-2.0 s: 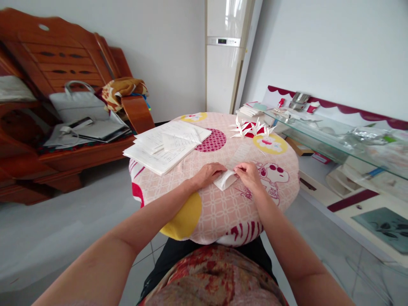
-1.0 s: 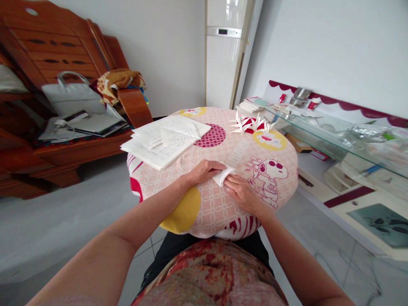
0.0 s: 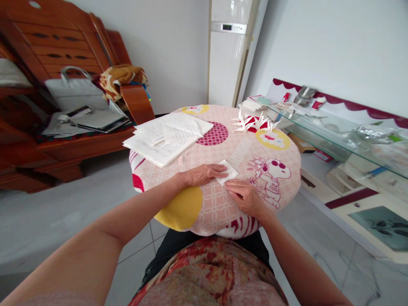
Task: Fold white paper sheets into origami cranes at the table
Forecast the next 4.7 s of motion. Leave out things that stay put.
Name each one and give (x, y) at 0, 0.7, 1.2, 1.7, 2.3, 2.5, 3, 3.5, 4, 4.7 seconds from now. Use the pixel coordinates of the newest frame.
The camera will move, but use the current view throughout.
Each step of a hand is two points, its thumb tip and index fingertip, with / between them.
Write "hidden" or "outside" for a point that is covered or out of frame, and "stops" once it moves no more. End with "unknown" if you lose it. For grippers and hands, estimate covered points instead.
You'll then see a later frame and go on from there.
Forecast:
left hand: (218, 178)/(228, 178) (217, 178)/(229, 176) (216, 176)/(228, 174) (216, 175)/(227, 173) (216, 176)/(228, 174) (216, 177)/(228, 177) (215, 180)/(228, 180) (220, 180)/(228, 176) (223, 185)/(227, 176) (222, 175)/(227, 174)
right hand: (231, 191)/(221, 190) (229, 184)/(220, 183) (237, 181)/(227, 176) (240, 169)/(236, 167) (235, 172)/(236, 175) (236, 172)/(236, 175) (236, 172)/(235, 177) (236, 171)/(235, 175) (238, 172)/(235, 172) (240, 176)/(234, 177)

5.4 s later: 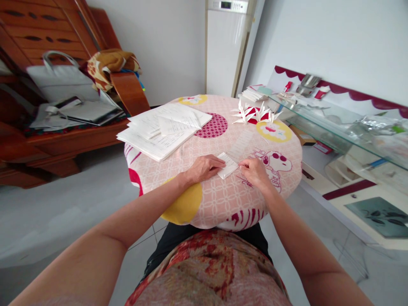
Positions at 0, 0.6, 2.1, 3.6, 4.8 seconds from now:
left hand: (220, 169)/(226, 168) (222, 169)/(227, 168) (218, 173)/(226, 175) (218, 179)/(226, 181) (215, 181)/(228, 179)
right hand: (243, 168)/(238, 170) (237, 164)/(234, 164) (236, 165)/(236, 166) (220, 167)/(216, 165) (227, 182)/(225, 169)

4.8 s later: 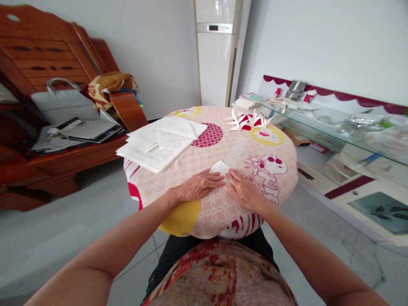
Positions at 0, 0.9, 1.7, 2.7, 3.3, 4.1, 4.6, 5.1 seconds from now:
small folded white paper: (221, 171) (221, 168) (216, 163) stops
left hand: (214, 189)/(227, 186) (209, 172)/(214, 166) (209, 156)/(209, 148) (212, 158)/(217, 160) (220, 168)/(221, 167) (214, 163)/(215, 166) (213, 163)/(211, 165) (213, 163)/(211, 165)
right hand: (226, 188)/(223, 176) (224, 163)/(223, 156) (224, 162)/(222, 153) (227, 164)/(220, 167) (224, 165)/(222, 170) (224, 164)/(226, 168) stops

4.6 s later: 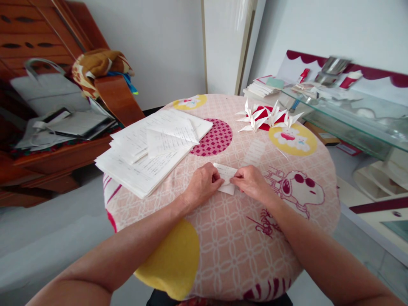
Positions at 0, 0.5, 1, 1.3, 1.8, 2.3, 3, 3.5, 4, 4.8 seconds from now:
left hand: (220, 179)/(217, 182) (219, 179)/(217, 182) (219, 177)/(216, 182) (219, 178)/(217, 182) (220, 178)/(217, 182) (210, 184)/(211, 180) (211, 183)/(209, 187) (209, 182)/(208, 187) (209, 182)/(207, 187) (229, 176)/(233, 168)
right hand: (233, 180)/(235, 187) (232, 180)/(234, 186) (232, 179)/(234, 185) (231, 180)/(233, 183) (238, 178)/(238, 181) (228, 181)/(225, 182) (225, 183)/(223, 186) (221, 183)/(222, 185) (230, 183)/(229, 184) (238, 182)/(235, 182)

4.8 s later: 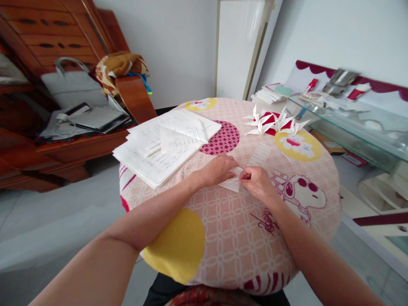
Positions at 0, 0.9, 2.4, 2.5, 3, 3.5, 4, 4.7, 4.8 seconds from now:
small folded white paper: (232, 179) (234, 171) (228, 178) (226, 179) stops
left hand: (234, 174)/(238, 168) (236, 167)/(233, 164) (220, 170)/(217, 172) (218, 171)/(217, 172) (214, 180)/(222, 183) (223, 186)/(223, 187) (221, 185)/(220, 189) (218, 185)/(216, 191) (219, 184)/(215, 191)
right hand: (242, 181)/(239, 181) (240, 166)/(241, 174) (242, 176)/(245, 180) (243, 177)/(244, 179) (231, 192)/(225, 185) (229, 192)/(227, 187) (230, 182)/(231, 187) stops

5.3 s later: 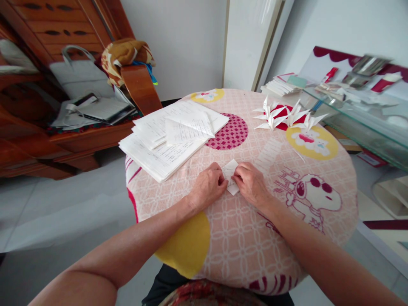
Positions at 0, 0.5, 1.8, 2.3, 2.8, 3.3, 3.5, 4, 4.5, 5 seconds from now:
left hand: (225, 180)/(221, 186) (224, 181)/(222, 182) (228, 184)/(226, 190) (227, 184)/(234, 186) (228, 185)/(232, 188) (228, 187)/(240, 183) (228, 187)/(239, 183) (228, 187)/(238, 184) (220, 190)/(231, 190) (223, 166)/(223, 164)
right hand: (235, 175)/(236, 182) (235, 175)/(235, 182) (237, 179)/(237, 181) (248, 174)/(247, 179) (249, 178)/(249, 183) (244, 178)/(249, 181) (246, 178)/(250, 181) (253, 174)/(251, 175) (243, 179)/(239, 179) (243, 179)/(240, 179)

